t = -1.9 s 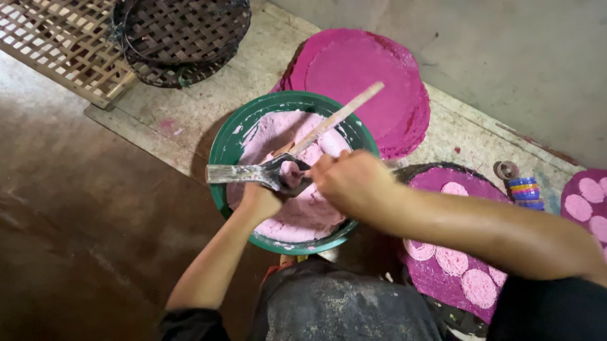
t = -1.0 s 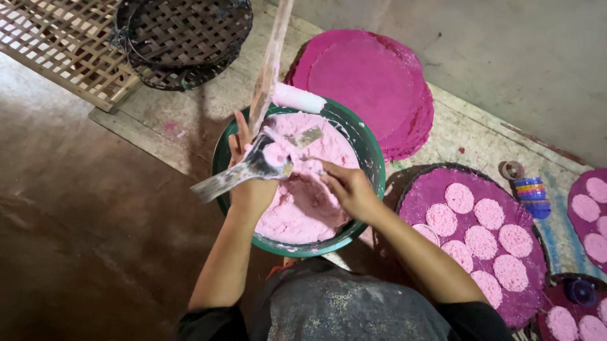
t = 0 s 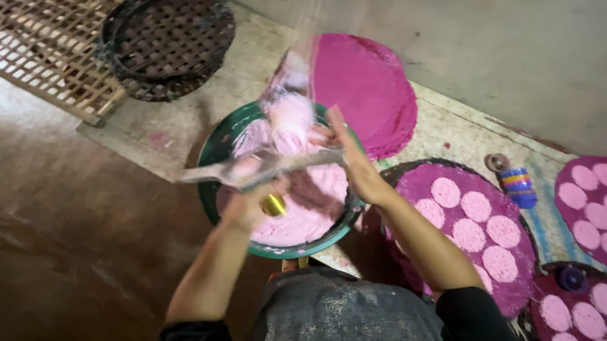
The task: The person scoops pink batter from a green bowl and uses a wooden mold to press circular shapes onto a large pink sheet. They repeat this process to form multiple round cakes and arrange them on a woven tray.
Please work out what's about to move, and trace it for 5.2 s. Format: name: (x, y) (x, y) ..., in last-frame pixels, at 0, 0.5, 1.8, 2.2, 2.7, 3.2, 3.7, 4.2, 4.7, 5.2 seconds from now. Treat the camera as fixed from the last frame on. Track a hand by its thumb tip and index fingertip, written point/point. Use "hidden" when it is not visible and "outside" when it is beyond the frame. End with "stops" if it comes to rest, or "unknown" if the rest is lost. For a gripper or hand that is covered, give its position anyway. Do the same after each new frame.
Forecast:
wooden batter press with brass nozzle: (266, 161) (400, 231) (431, 235) (436, 229) (464, 226) (527, 235) (367, 104) (356, 113) stops
flat metal knife: (298, 175) (294, 195) stops
white plastic ring mold: (411, 239) (411, 239) (411, 239) (411, 239) (411, 239) (415, 234) (352, 254) hidden hidden hidden
left hand: (280, 185)/(285, 178) (419, 246)/(426, 227) (405, 164)/(422, 166) (412, 154)/(442, 163) (403, 243)/(411, 211) (424, 254)/(412, 210) (364, 274)/(353, 229) (377, 248)/(378, 222) (396, 210)/(391, 189) (388, 233)/(388, 214)
right hand: (329, 165)/(330, 118) (512, 264)/(547, 222) (487, 248)/(467, 276) (495, 247)/(468, 263) (521, 255)/(475, 249) (573, 276)/(519, 255) (382, 126)/(412, 107) (517, 198)/(528, 188) (547, 286)/(550, 277) (545, 264)/(556, 256)

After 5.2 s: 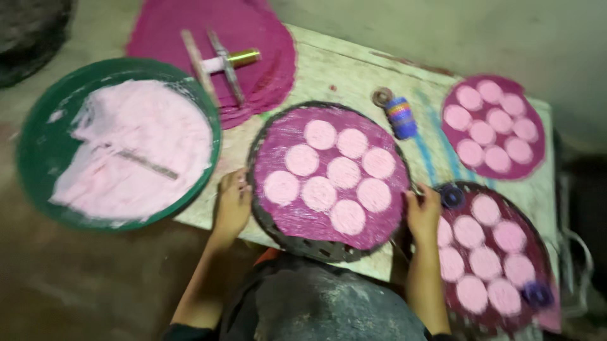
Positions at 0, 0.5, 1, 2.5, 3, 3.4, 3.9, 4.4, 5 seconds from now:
pink mesh sheet with nine cakes: (330, 178) (330, 178) (330, 178) (330, 178) (330, 178) (330, 178) (332, 175) (331, 175) (442, 209)
dark round woven tray: (27, 28) (27, 28) outside (480, 239) (489, 258) (437, 293) stops
left hand: (248, 185)/(246, 166) (48, 154)/(44, 145) outside (427, 199)/(426, 179) (445, 201)/(445, 189) (325, 149)/(325, 133) (271, 165)/(265, 156) (270, 157)/(268, 153) (401, 171)/(418, 156)
right hand: (407, 187)/(417, 177) (388, 162)/(396, 152) (222, 183)/(221, 170) (539, 320)/(564, 315) (536, 323)/(571, 332) (449, 225)/(455, 213) (404, 170)/(407, 168) (401, 166)/(398, 163) (546, 236)/(545, 221)

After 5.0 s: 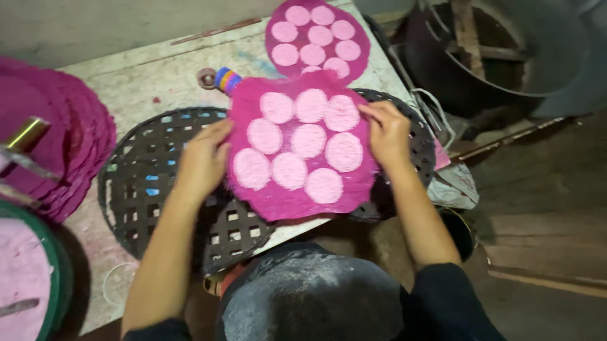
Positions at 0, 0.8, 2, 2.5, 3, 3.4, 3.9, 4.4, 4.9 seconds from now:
wooden batter press with brass nozzle: (14, 156) (14, 156) (14, 156) (14, 156) (14, 156) (14, 156) (14, 156) (6, 159) (96, 77)
white plastic ring mold: (120, 284) (120, 284) (120, 284) (120, 284) (120, 284) (120, 284) (118, 288) (116, 291) (44, 232)
pink mesh sheet with nine cakes: (299, 147) (364, 151) stops
blue plastic cap: hidden hidden hidden (331, 145) (343, 192) stops
red plastic cap: hidden hidden (324, 104) (342, 138) (413, 143) (417, 148) (422, 153) stops
left hand: (230, 144)/(233, 121) (225, 159)/(221, 137) (252, 191)/(252, 173) (267, 200)/(267, 180) (271, 201)/(273, 181) (218, 218)/(212, 197) (95, 289)/(84, 272) (107, 310)/(109, 305) (48, 255)/(37, 242)
right hand: (370, 115)/(360, 105) (333, 91)/(328, 81) (309, 109)/(320, 79) (332, 147)/(334, 118) (398, 149)/(419, 127) (380, 130)/(400, 110) (100, 193)/(84, 172) outside (42, 142)/(33, 87)

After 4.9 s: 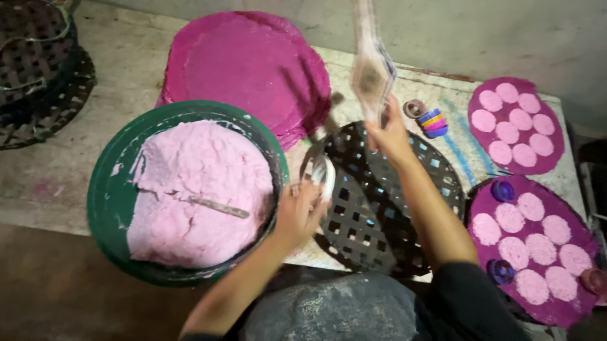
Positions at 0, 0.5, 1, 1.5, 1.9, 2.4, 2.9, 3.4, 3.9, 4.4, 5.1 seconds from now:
wooden batter press with brass nozzle: (373, 76) (513, 206) (514, 221) (525, 209) (485, 213) (495, 211) (385, 194) (379, 200) (344, 191) (353, 183) (350, 181)
white plastic ring mold: (320, 178) (280, 86) (275, 49) (385, 114) (384, 229) (367, 213) (351, 215) stops
round pink mesh sheet: (245, 74) (245, 74) (237, 58) (398, 87) (380, 179) (393, 193) stops
left hand: (330, 200)/(326, 186) (314, 100)/(287, 58) (284, 41)/(277, 27) (381, 140)/(391, 111) (380, 244)/(396, 234) (378, 236)/(378, 223) (337, 179)/(347, 153) (324, 187)/(330, 162) (279, 164)/(297, 160) (299, 151)/(313, 151) (296, 147)/(313, 148)
right hand: (359, 115)/(379, 76) (481, 233)/(521, 216) (489, 250)/(522, 230) (502, 238)/(544, 220) (478, 238)/(505, 215) (476, 236)/(505, 216) (443, 237)/(407, 227) (436, 207)/(421, 232) (393, 199)/(398, 222) (396, 197)/(397, 204) (394, 195)/(386, 203)

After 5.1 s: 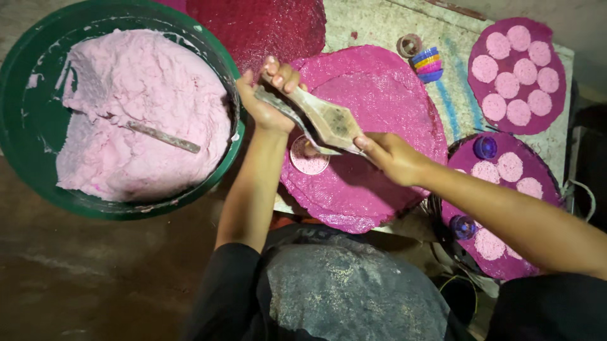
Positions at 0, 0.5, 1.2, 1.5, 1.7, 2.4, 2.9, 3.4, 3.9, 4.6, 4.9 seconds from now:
wooden batter press with brass nozzle: (322, 123) (327, 121) (446, 123) (421, 124) (401, 115) (330, 97) (340, 84) (357, 93) (252, 235) (29, 193) outside
white plastic ring mold: (310, 155) (310, 155) (333, 115) (328, 117) (329, 116) (324, 118) stops
left hand: (248, 68)/(269, 72) (260, 75)/(292, 70) (331, 140)/(329, 76) (328, 137)/(327, 84) (338, 101)/(322, 59) (237, 34)/(271, 51) (258, 16)/(286, 38) (279, 38)/(312, 47) (256, 241)/(273, 211) (17, 231)/(53, 201) (34, 154)/(34, 148)
right hand: (360, 139)/(354, 148) (364, 151)/(351, 138) (458, 175)/(419, 163) (445, 169)/(412, 158) (431, 154)/(399, 151) (360, 101)/(362, 123) (370, 93)/(375, 110) (392, 94)/(399, 115) (305, 250)/(311, 171) (105, 104)/(103, 76) (146, 130)/(150, 111)

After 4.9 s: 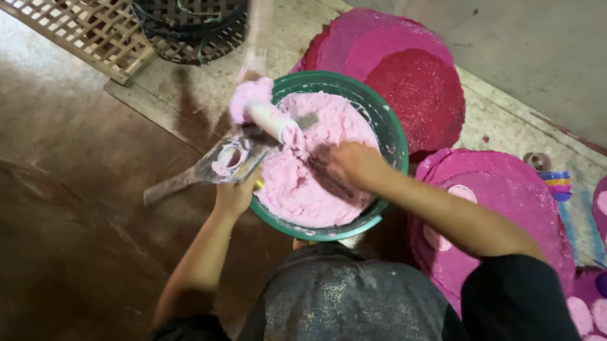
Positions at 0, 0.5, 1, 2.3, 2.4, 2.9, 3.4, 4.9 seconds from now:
wooden batter press with brass nozzle: (239, 147) (229, 140) (232, 144) (279, 150) (300, 155) (295, 142) (305, 137) (306, 163)
flat metal knife: (327, 175) (316, 155) (305, 135) (366, 153) (348, 154) (324, 125) (350, 163) hidden
left hand: (261, 165)/(260, 160) (253, 151)/(229, 127) (255, 150)/(238, 131) (305, 163)/(292, 121) (312, 170)/(305, 131) (308, 149)/(298, 123) (325, 145)/(310, 113) (315, 170)/(307, 141)
right hand: (330, 170)/(336, 156) (353, 122)/(334, 102) (339, 139)/(321, 136) (388, 163)/(373, 149) (385, 167)/(360, 154) (378, 174)/(370, 144) (368, 185)/(359, 161) (344, 187)/(341, 175)

